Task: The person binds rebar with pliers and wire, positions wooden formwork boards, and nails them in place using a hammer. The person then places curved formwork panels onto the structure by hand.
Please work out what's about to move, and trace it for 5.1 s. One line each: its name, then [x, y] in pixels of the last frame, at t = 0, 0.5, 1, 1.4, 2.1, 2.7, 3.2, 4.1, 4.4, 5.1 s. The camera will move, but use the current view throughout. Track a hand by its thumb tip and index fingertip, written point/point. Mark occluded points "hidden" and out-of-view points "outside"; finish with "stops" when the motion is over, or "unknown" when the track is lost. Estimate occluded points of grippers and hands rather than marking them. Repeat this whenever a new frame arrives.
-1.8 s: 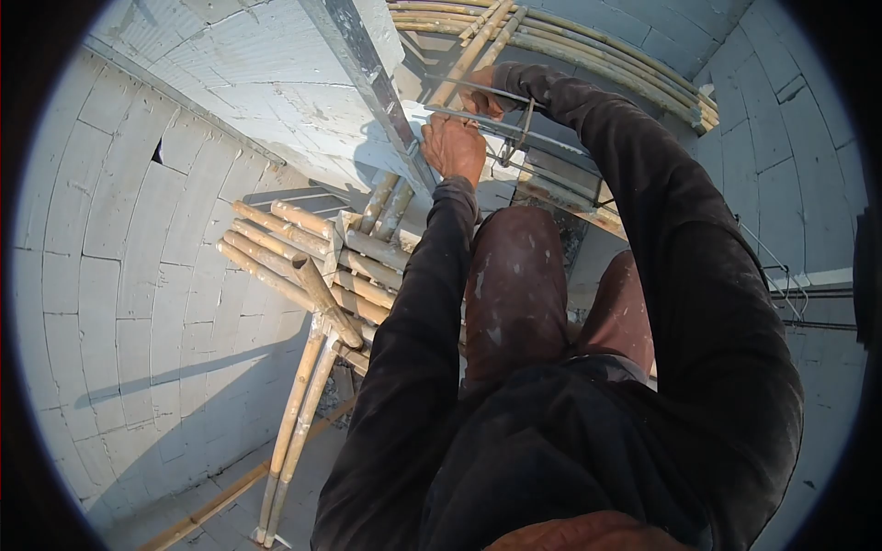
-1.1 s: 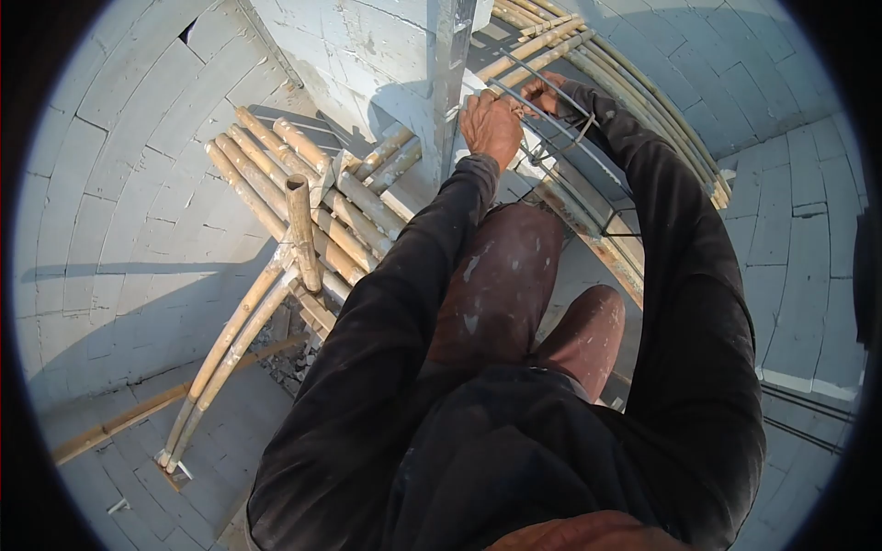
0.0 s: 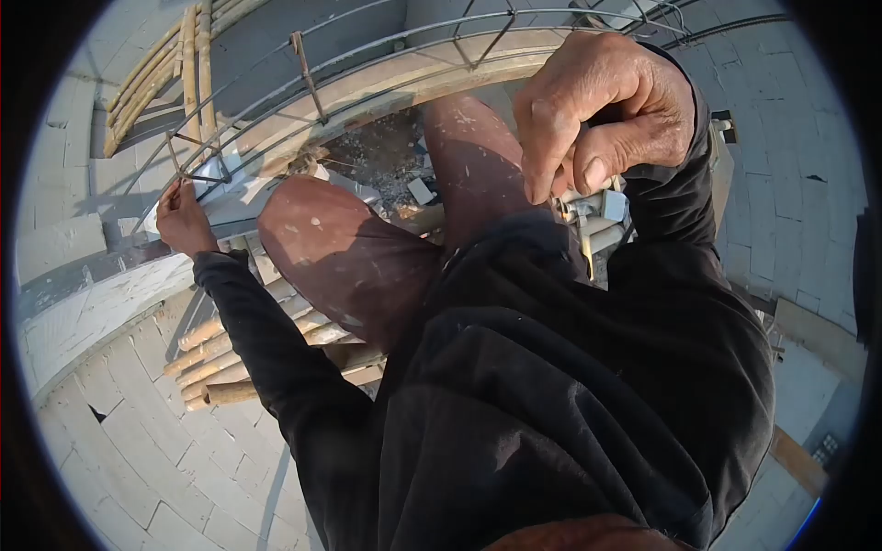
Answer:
black pliers with orange-trimmed handles: [564, 212] [553, 200] [590, 190] outside [186, 104] hidden [175, 108] [192, 120] [181, 129] [188, 116]
thin tie wire: hidden hidden hidden hidden [178, 189] [177, 191] [175, 192] [189, 164] [185, 169] hidden
left hand: [188, 174]/[180, 177] [186, 174]/[181, 173] [182, 181]/[176, 187] [176, 187]/[170, 191] [177, 191]/[174, 193] [177, 191]/[175, 193] [177, 191]/[174, 192] [178, 191]/[174, 192] [179, 189]/[175, 191] [181, 163]/[155, 160]
right hand: [553, 162]/[515, 154] [549, 219]/[563, 210] [572, 207]/[579, 208] outside [192, 69]/[180, 90] unknown

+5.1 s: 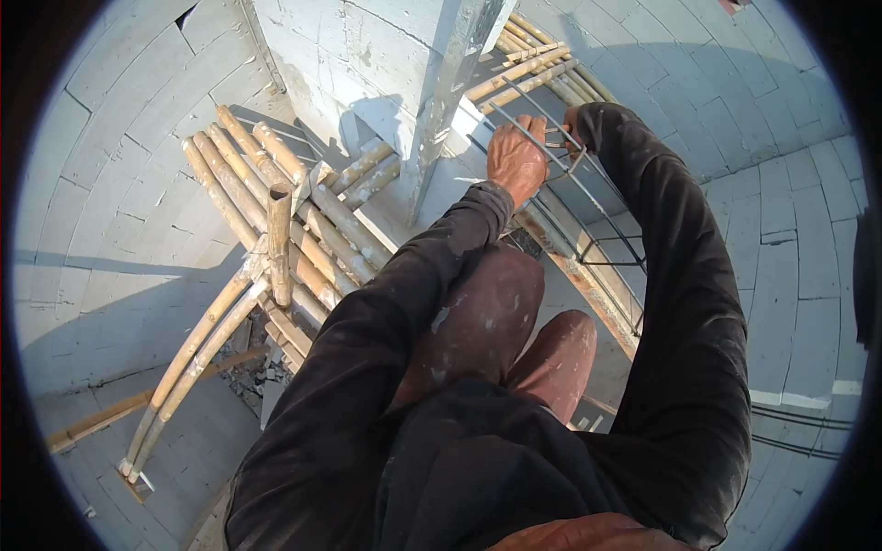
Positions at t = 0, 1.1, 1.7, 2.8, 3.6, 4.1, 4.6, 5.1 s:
black pliers with orange-trimmed handles: [560, 138] [570, 123] [574, 124] [565, 118] [555, 120] [632, 118] [774, 336] [710, 397]
left hand: [539, 149]/[541, 120] [573, 146]/[555, 131] [571, 140]/[555, 133] [551, 147]/[537, 138] [553, 138]/[544, 115] [510, 142]/[511, 129] [507, 142]/[514, 130] [506, 141]/[512, 140]
right hand: [573, 150]/[573, 143] [590, 128]/[577, 106] [591, 120]/[589, 103] [584, 120]/[575, 104] [575, 113]/[573, 103] [653, 151]/[659, 141] [762, 321]/[761, 292] [719, 405]/[711, 379]

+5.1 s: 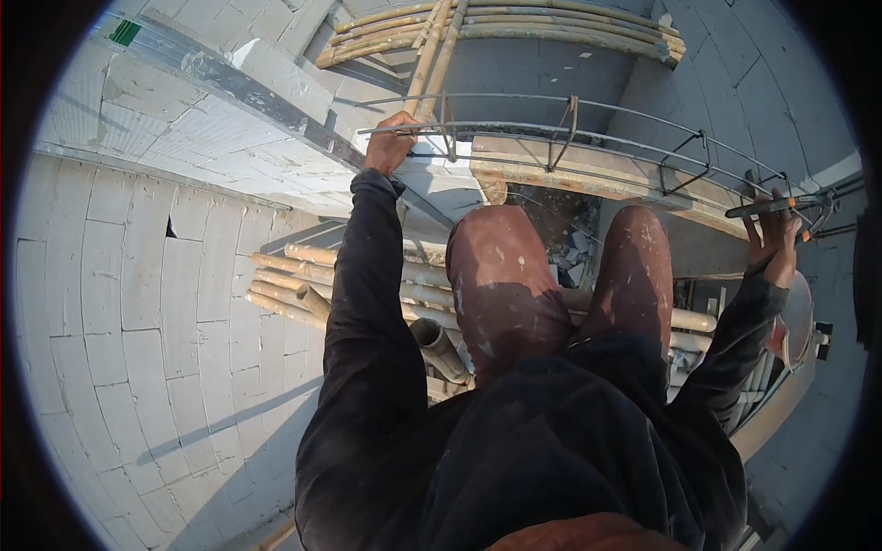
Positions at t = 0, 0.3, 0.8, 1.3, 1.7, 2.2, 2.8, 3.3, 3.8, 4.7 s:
black pliers with orange-trimmed handles: [786, 209] [792, 292] [693, 338] [665, 340] stops
claw hammer: hidden hidden hidden hidden hidden [714, 350] [615, 20] [415, 49] [436, 95] [384, 26]
left hand: [414, 134]/[417, 129] [413, 135]/[414, 128] [408, 132]/[419, 127] [400, 142]/[408, 120] [405, 237]/[406, 225] [431, 285]/[427, 277] [422, 300]/[421, 297] [421, 301]/[416, 293] stops
right hand: [798, 214]/[775, 187] [775, 288]/[772, 275] [680, 348]/[693, 351] [664, 351]/[681, 349] [670, 359]/[685, 355] [685, 361]/[698, 351] [616, 58]/[615, 34] [433, 71]/[419, 55] [443, 90]/[436, 82] [397, 58]/[415, 42]

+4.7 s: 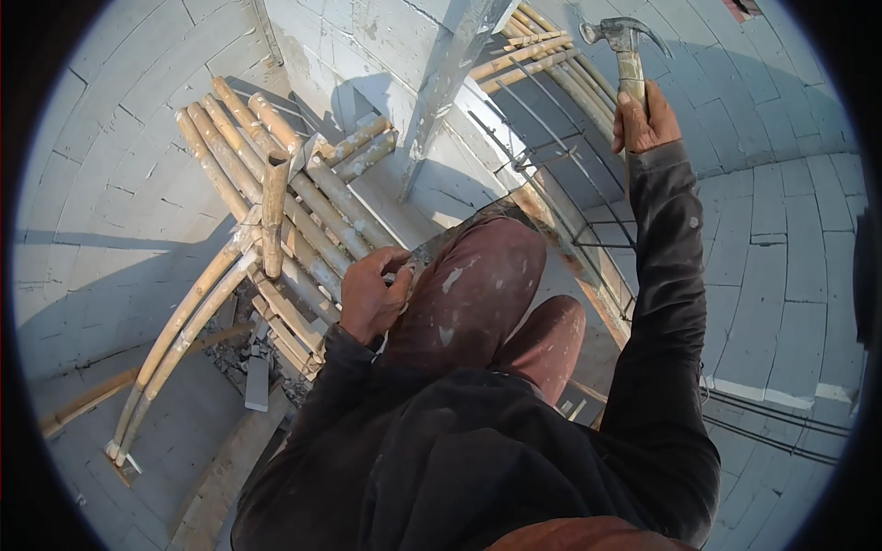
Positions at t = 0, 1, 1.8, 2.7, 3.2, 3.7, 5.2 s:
claw hammer: [628, 63] [509, 137] [602, 378] [522, 426] [508, 432] stops
long cement-stained formwork panel: [639, 503] [639, 503] [639, 503] [639, 503] [639, 503] [635, 508] [695, 489]
left hand: [408, 265]/[404, 251] [408, 266]/[405, 254] [417, 275]/[415, 271] unknown
right hand: [613, 90]/[620, 91] [502, 172]/[521, 162] [588, 393]/[586, 391] [517, 424]/[514, 430] [508, 509]/[517, 524] [492, 524]/[501, 528] [567, 526]/[565, 533]

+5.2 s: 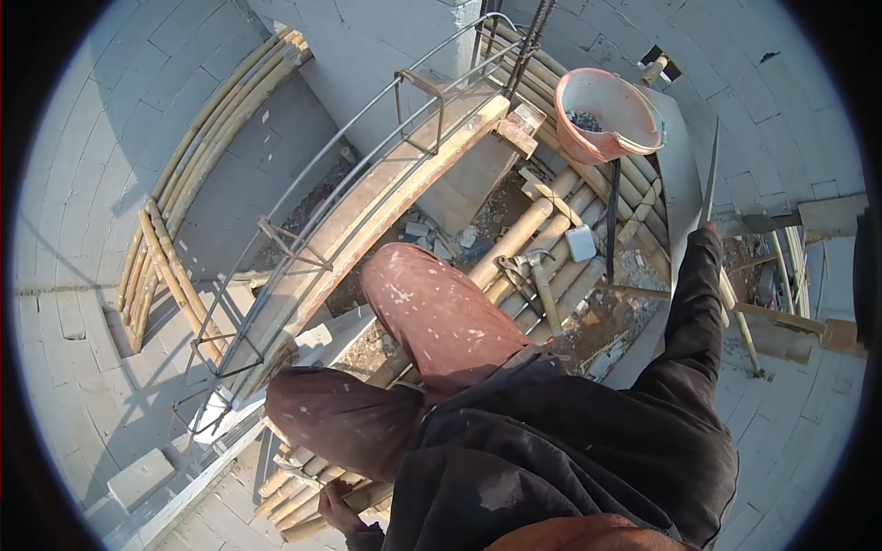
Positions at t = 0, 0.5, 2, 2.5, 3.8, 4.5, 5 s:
long cement-stained formwork panel: [708, 200] [633, 233] [571, 325] [567, 379] [220, 153] [114, 228] [216, 96]
left hand: [332, 482]/[342, 480] [330, 482]/[340, 480] [451, 319]/[427, 294] [444, 343]/[432, 324] [154, 411]/[125, 436] [206, 382]/[176, 373] [227, 361]/[189, 363]
right hand: [696, 228]/[706, 229] [690, 214]/[698, 223] [624, 276]/[609, 261] [677, 242]/[705, 209] [758, 116]/[759, 28] unknown

